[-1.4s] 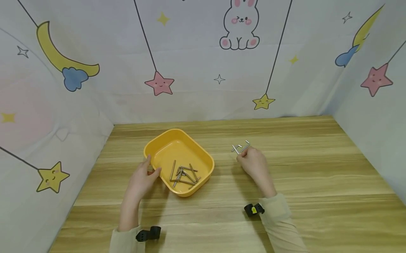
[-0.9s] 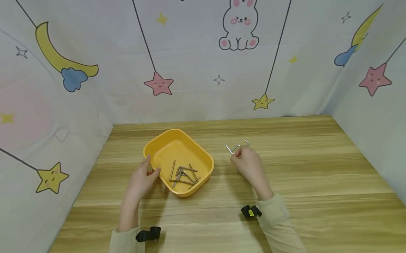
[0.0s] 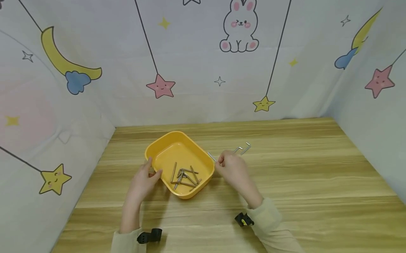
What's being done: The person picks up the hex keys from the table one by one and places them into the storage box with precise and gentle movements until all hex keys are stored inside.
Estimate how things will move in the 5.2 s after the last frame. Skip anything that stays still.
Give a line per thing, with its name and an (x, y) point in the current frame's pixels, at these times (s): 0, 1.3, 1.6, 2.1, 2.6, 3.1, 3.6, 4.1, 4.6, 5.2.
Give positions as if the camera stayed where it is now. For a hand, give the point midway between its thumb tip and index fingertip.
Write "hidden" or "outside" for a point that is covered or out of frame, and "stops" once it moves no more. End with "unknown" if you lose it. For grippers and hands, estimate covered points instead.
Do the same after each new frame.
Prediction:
silver hex key: (212, 157) (189, 171) (189, 171) (192, 184) stops
right hand: (216, 164) (195, 172) (195, 172) (194, 172) (194, 172) (194, 171) (199, 170) (208, 170) (218, 170) (229, 162)

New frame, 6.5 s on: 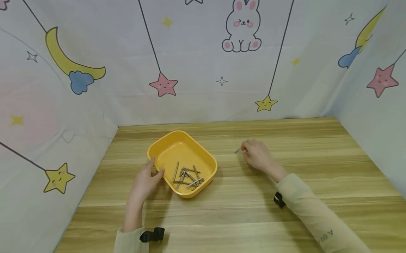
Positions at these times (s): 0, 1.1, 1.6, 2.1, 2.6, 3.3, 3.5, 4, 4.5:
silver hex key: hidden (246, 151) (246, 151) (247, 151) (247, 153) (235, 154) (231, 154) (220, 156) (210, 161)
right hand: (241, 151) (242, 148) (244, 149) (246, 150) (246, 152) (235, 155) (232, 155) (222, 157) (211, 161)

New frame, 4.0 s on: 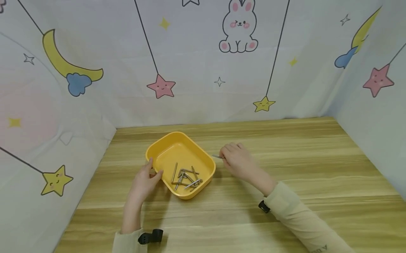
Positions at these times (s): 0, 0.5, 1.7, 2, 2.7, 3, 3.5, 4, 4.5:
silver hex key: (218, 157) (208, 161) (197, 168) (196, 167) (197, 173) stops
right hand: (219, 157) (209, 161) (198, 167) (197, 167) (196, 165) (196, 165) (196, 166) (199, 168) (205, 167)

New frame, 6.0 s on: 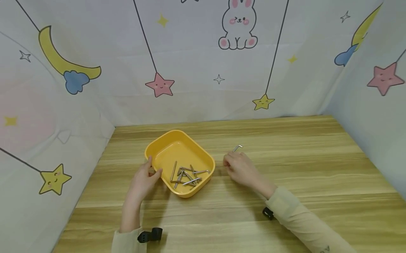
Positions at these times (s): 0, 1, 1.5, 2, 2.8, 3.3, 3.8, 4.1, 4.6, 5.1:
small silver hex key: (238, 148) hidden hidden hidden (236, 149) (236, 149) (237, 148) (235, 148) (229, 147) (219, 147)
right hand: (223, 167) (232, 157) (233, 151) (232, 148) (235, 147) (237, 148) (237, 147) (234, 147) (228, 146) (219, 147)

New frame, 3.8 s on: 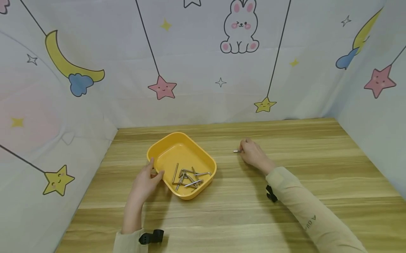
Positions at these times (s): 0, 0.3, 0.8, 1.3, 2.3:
small silver hex key: (238, 151) (236, 151) (230, 149) (220, 149) (202, 158)
right hand: (239, 150) (235, 150) (229, 149) (219, 149) (203, 157)

